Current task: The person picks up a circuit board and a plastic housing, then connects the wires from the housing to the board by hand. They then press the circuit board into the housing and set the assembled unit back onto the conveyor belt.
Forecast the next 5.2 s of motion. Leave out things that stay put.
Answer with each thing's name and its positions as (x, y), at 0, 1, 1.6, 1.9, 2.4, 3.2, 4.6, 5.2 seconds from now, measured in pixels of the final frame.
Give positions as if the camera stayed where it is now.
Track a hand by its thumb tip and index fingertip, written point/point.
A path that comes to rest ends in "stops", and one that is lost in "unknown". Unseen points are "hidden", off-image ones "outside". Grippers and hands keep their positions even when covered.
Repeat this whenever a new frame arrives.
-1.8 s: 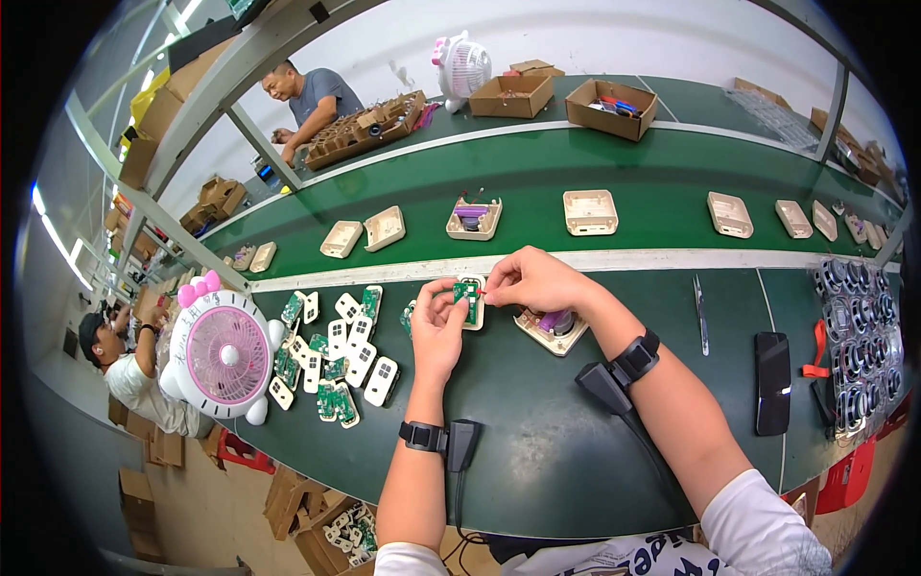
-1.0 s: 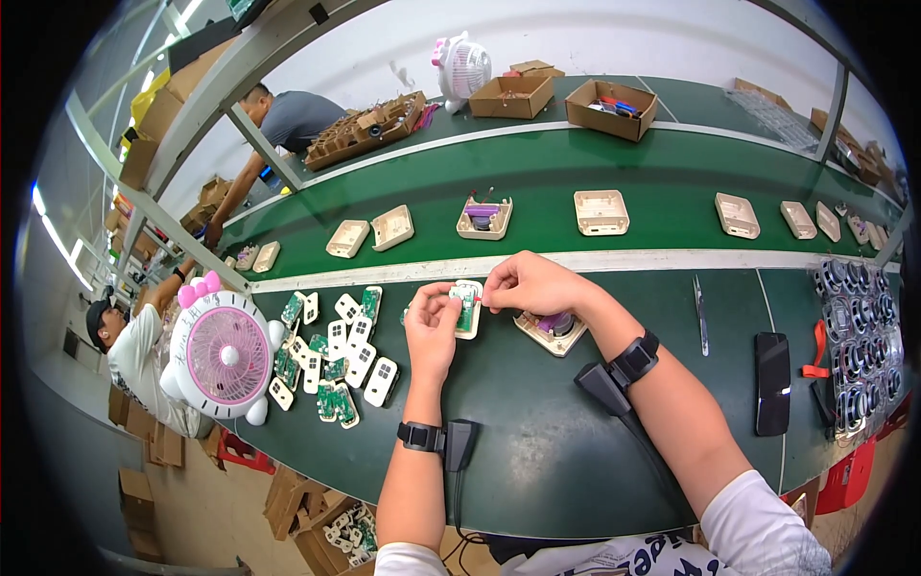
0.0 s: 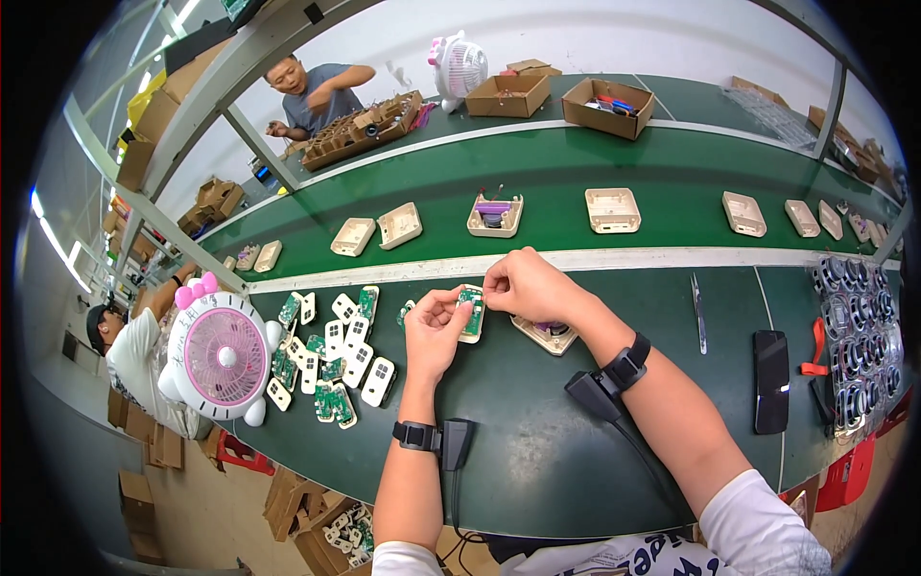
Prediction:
green circuit board on cream panel: (469, 314) (464, 311) (475, 303) (480, 306) (492, 305) stops
left hand: (469, 305)/(466, 289) (463, 304)/(460, 287) (468, 297)/(463, 281) (477, 302)/(470, 285) (491, 306)/(477, 294) stops
right hand: (491, 299)/(494, 294) (485, 298)/(489, 297) (510, 282)/(510, 283) (513, 300)/(510, 299) (512, 302)/(510, 299) (509, 300)/(509, 299) (511, 300)/(512, 301) (513, 293)/(515, 291)

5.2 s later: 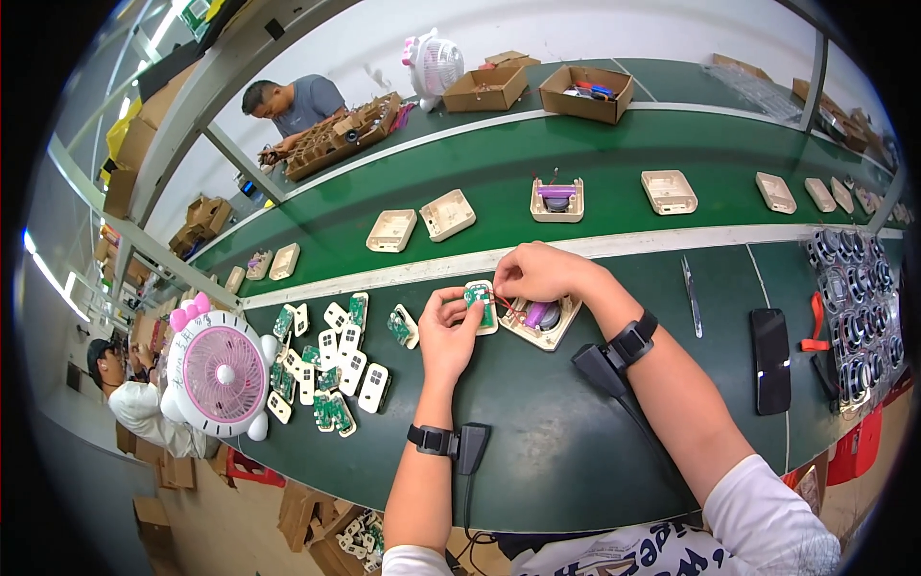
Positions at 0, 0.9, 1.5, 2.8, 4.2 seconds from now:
green circuit board on cream panel: (481, 307) (623, 170) (643, 169) stops
cream housing with purple battery: (541, 318) (627, 193) (668, 194) stops
cream housing with purple battery: (557, 200) (557, 200) (608, 187) (527, 310) (532, 308)
green circuit board on cream panel: (403, 327) (451, 316) (435, 315) (454, 301) (456, 310)
left hand: (480, 303)/(468, 293) (463, 319)/(448, 289) (447, 319)/(433, 295) (454, 299)/(437, 277) (457, 299)/(446, 285)
right hand: (500, 290)/(502, 288) (605, 190)/(635, 156) (558, 214)/(559, 209) (499, 278)/(509, 274) (484, 292)/(480, 287)

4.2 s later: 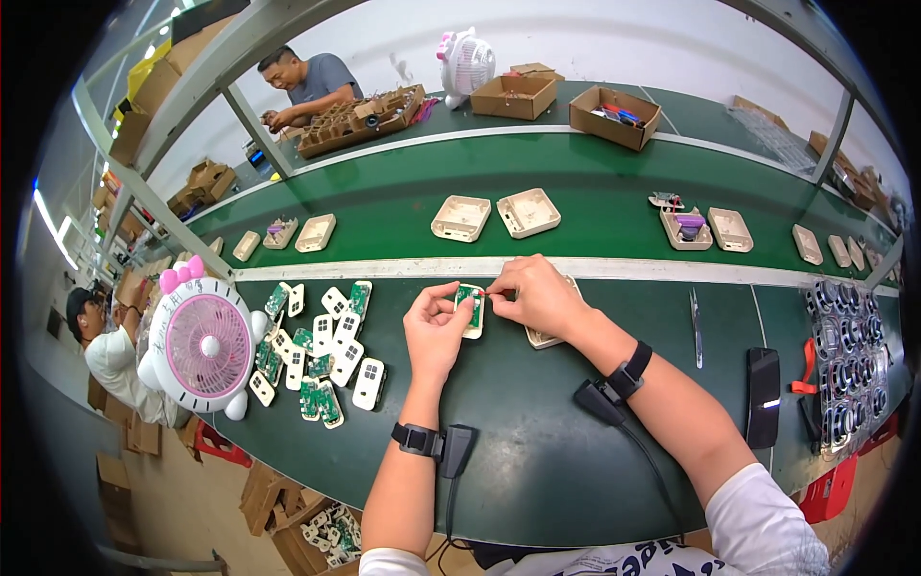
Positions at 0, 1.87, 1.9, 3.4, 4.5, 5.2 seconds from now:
cream housing with purple battery: (553, 317) (553, 317) (553, 317) (553, 317) (553, 317) (573, 323)
green circuit board on cream panel: (468, 311) (491, 299) (492, 299) (499, 308) (507, 310) (543, 302)
left hand: (470, 301)/(460, 285) (479, 301)/(465, 281) (479, 301)/(465, 281) (492, 309)/(478, 292) (495, 308)/(484, 293) (474, 302)/(466, 300)
right hand: (499, 297)/(495, 291) (541, 268)/(549, 270) (539, 273)/(548, 274) (508, 306)/(509, 309) (510, 308)/(516, 308) (528, 347)/(523, 273)

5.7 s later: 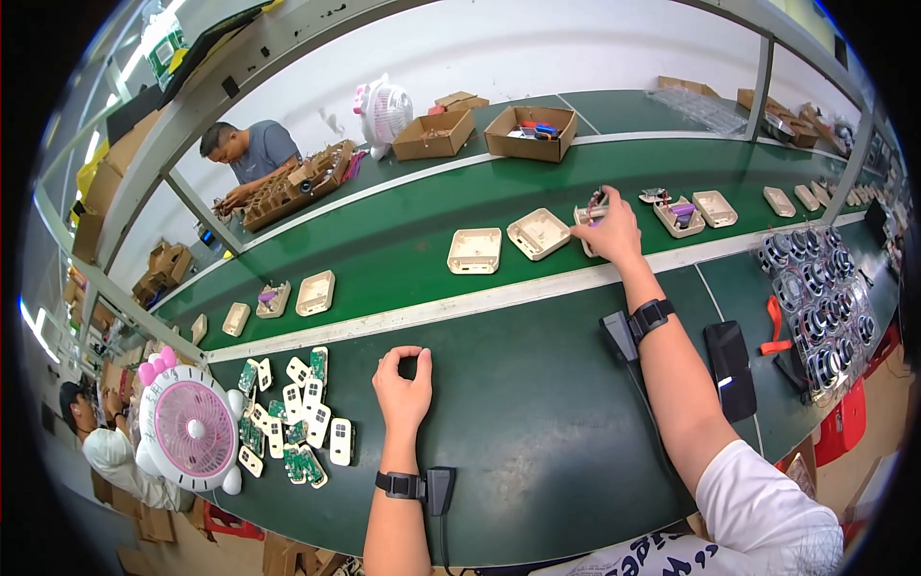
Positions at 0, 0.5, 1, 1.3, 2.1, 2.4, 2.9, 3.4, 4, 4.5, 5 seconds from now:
cream housing with purple battery: (597, 230) (611, 229) (666, 221) stops
green circuit board on cream panel: (594, 203) (590, 204) (623, 199) stops
green circuit board on cream panel: (318, 425) (318, 425) (320, 416) (341, 405) (430, 359) (433, 363) (431, 340) (433, 336) (435, 337) (431, 342) (430, 342)
left hand: (425, 353)/(417, 356) (414, 360)/(401, 357) (375, 374)/(346, 373) (412, 370)/(394, 347) (413, 344)/(414, 334) (410, 346)/(414, 347) (432, 349)/(422, 339) (432, 348)/(426, 337) (428, 349)/(428, 339) (429, 349)/(422, 332) (429, 350)/(422, 327)
right hand: (575, 231)/(604, 187) (578, 200)/(605, 175) (443, 326)/(450, 331) (444, 328)/(450, 332) (436, 388)/(419, 338) (439, 393)/(420, 342) (436, 365)/(428, 325) (435, 361)/(437, 325) (434, 362)/(438, 326) (436, 364)/(435, 339) (432, 351)/(434, 341)

